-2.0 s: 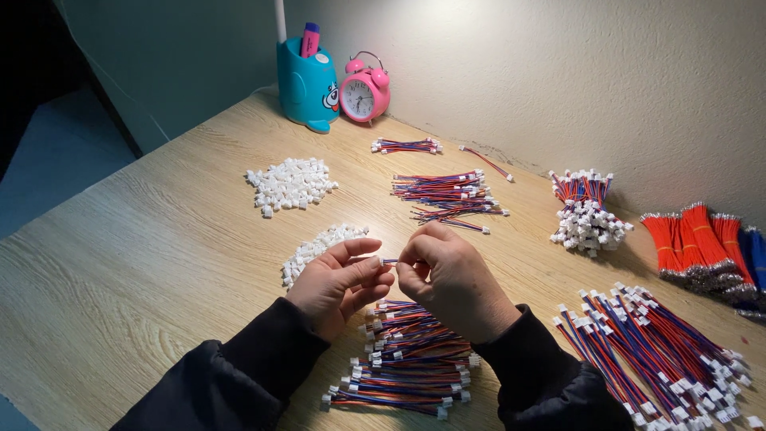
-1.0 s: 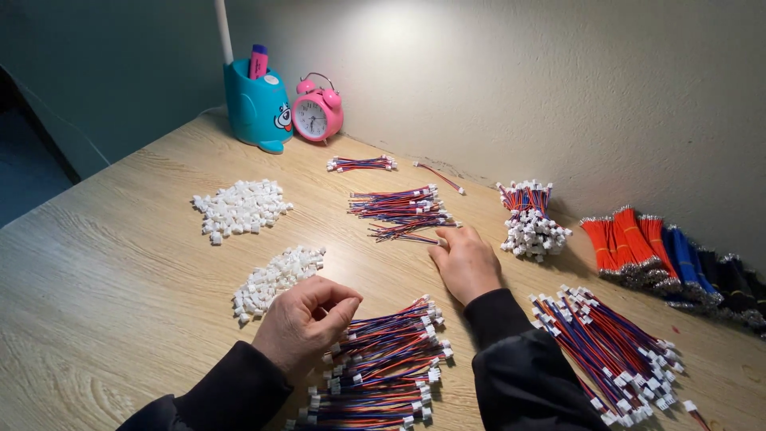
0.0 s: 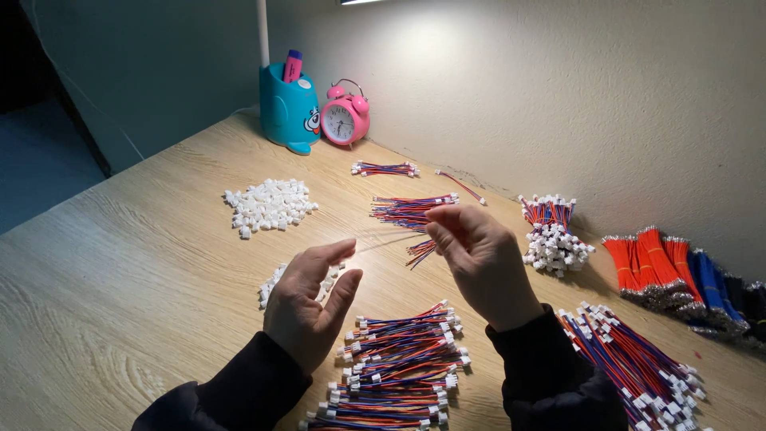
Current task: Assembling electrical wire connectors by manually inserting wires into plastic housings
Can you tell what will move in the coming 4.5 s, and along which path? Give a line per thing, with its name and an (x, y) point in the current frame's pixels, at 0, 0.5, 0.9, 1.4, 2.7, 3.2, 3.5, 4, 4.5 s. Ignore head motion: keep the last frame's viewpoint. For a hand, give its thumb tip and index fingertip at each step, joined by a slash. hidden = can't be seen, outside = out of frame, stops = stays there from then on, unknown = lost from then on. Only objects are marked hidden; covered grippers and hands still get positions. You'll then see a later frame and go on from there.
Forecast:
red and blue wire lead with white connector: (393, 241) (373, 279) (387, 263) (370, 283) (374, 279) stops
left hand: (355, 274)/(351, 246) (369, 285)/(377, 283) (353, 276)/(354, 280) (361, 281)/(364, 281) (347, 268)/(350, 265) (343, 275)/(341, 252) (349, 287)/(349, 270) (352, 278)/(350, 261) (354, 280)/(349, 283)
right hand: (430, 229)/(426, 221) (381, 273)/(380, 265) (428, 244)/(425, 236) (383, 279)/(382, 289) stops

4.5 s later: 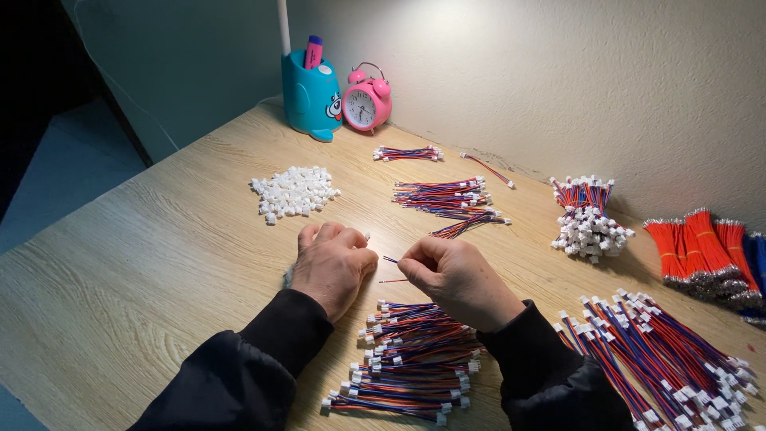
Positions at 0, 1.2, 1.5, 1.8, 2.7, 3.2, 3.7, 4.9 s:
left hand: (375, 265)/(370, 268) (375, 260)/(378, 249) (379, 267)/(385, 255) (381, 269)/(386, 257) (386, 272)/(391, 261) (383, 262)/(385, 252) stops
right hand: (405, 265)/(404, 271) (406, 271)/(403, 276) (408, 272)/(407, 277) (408, 271)/(406, 276) (403, 268)/(403, 275) (391, 262)/(383, 260) (403, 266)/(406, 270) (403, 263)/(408, 271)

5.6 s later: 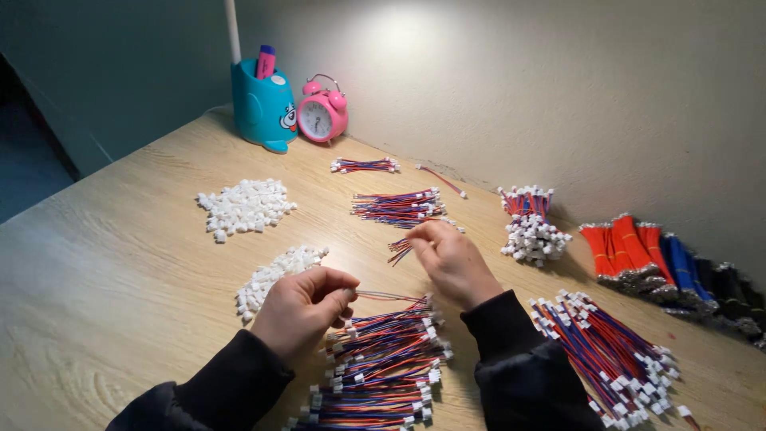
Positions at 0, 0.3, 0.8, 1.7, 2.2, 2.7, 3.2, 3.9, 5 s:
red and blue wire lead with white connector: (388, 296) (405, 308) hidden hidden hidden hidden hidden hidden hidden
red and blue wire lead with white connector: hidden (424, 227) (428, 240) (425, 211) (353, 274) (377, 259) (370, 272) (370, 289) (363, 276)
left hand: (353, 294)/(358, 289) (379, 317)/(379, 309) (386, 392)/(401, 342) (359, 290)/(360, 261) (356, 283)/(354, 256) (341, 272)/(348, 277) (343, 276)/(347, 282) (367, 295)/(373, 302) (346, 278)/(349, 278)
right hand: (418, 244)/(409, 242) (455, 239)/(450, 222) (454, 250)/(455, 257) (451, 202)/(453, 196) (378, 261)/(376, 244) (411, 237)/(413, 228) (395, 264)/(391, 257) (369, 284)/(368, 276) (375, 272)/(376, 282)

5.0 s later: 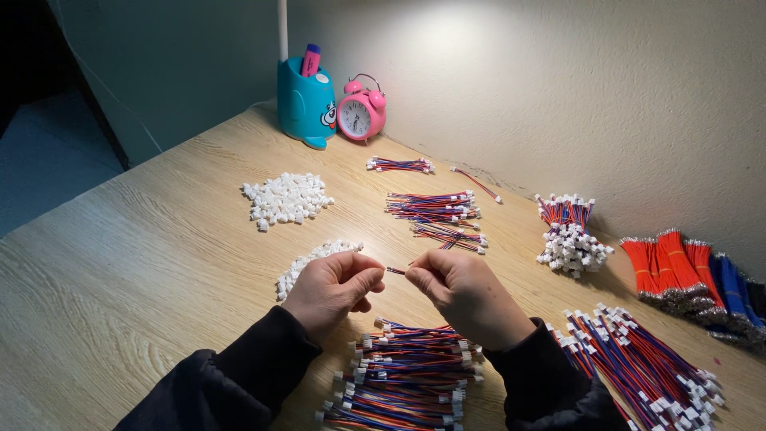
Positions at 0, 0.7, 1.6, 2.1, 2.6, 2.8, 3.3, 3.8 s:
red and blue wire lead with white connector: (399, 272) (399, 269) (392, 278) (393, 276) (384, 282) (385, 281) (390, 259) (381, 265)
left hand: (381, 273)/(383, 273) (386, 274)/(386, 276) (384, 273)/(384, 277) (344, 250)/(346, 246) (362, 280)/(360, 273) (357, 275)/(352, 273) (371, 258)/(376, 254) (371, 260)/(375, 262)
right hand: (411, 269)/(411, 279) (405, 273)/(401, 269) (398, 277)/(397, 283) (402, 277)/(400, 279) (394, 284)/(394, 288) (396, 281)/(394, 286) (397, 261)/(397, 266) (389, 265)/(388, 271)

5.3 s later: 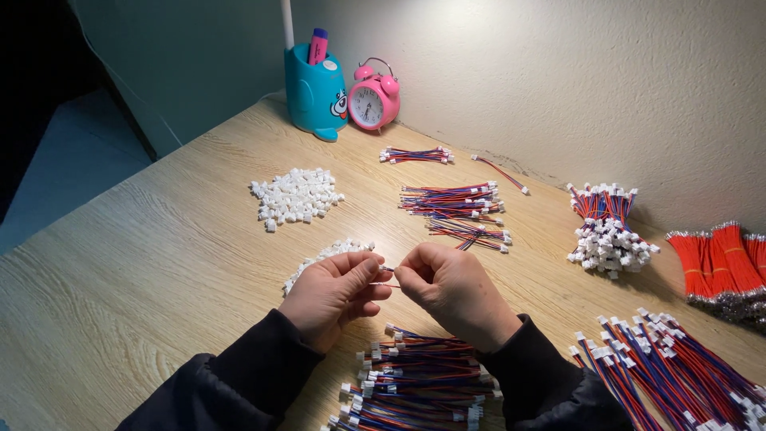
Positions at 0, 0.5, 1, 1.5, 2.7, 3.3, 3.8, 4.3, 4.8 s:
red and blue wire lead with white connector: (393, 273) (390, 274) (383, 266) (386, 267) (389, 267) (433, 317) (451, 329) hidden hidden
red and blue wire lead with white connector: hidden hidden hidden hidden hidden (465, 235) (472, 236) (406, 253) (417, 258)
left hand: (377, 262)/(382, 262) (379, 262)/(383, 264) (370, 252)/(377, 255) (371, 259)/(377, 258) (374, 263)/(378, 260) (393, 299)/(401, 298) (428, 358)/(422, 347) (393, 282)/(386, 243) (376, 267)/(380, 275)
right hand: (401, 272)/(406, 285) (398, 276)/(399, 283) (389, 267)/(385, 263) (389, 277)/(395, 285) (390, 269)/(394, 279) (498, 237)/(498, 230) (498, 249)/(502, 252) (431, 257)/(434, 242) (457, 252)/(450, 225)

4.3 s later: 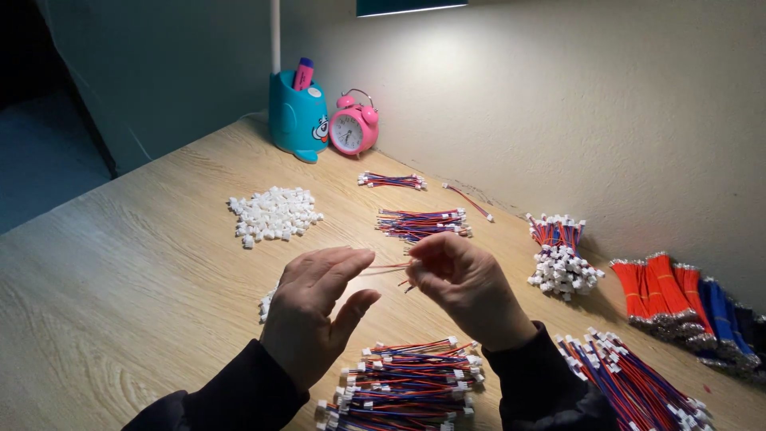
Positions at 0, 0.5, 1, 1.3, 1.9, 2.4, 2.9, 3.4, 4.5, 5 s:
red and blue wire lead with white connector: (385, 268) (395, 273) (374, 297) (379, 284) (379, 282) (388, 279) (386, 282) (387, 281) (380, 294) (383, 297)
left hand: (376, 293)/(370, 257) (357, 281)/(360, 289) (371, 293)/(374, 299) (362, 281)/(367, 281) (365, 284)/(363, 293) (329, 258)/(331, 254) (359, 270)/(353, 263) (363, 278)/(365, 270) (362, 288)/(366, 273) (367, 295)/(369, 278)
right hand: (409, 273)/(412, 258) (432, 269)/(426, 244) (380, 300)/(377, 299) (390, 284)/(389, 289) (383, 287)/(384, 286) (390, 283)/(390, 286) (391, 283)/(392, 285) (393, 284)/(391, 286) (390, 296)/(387, 298) (393, 297)/(398, 302)

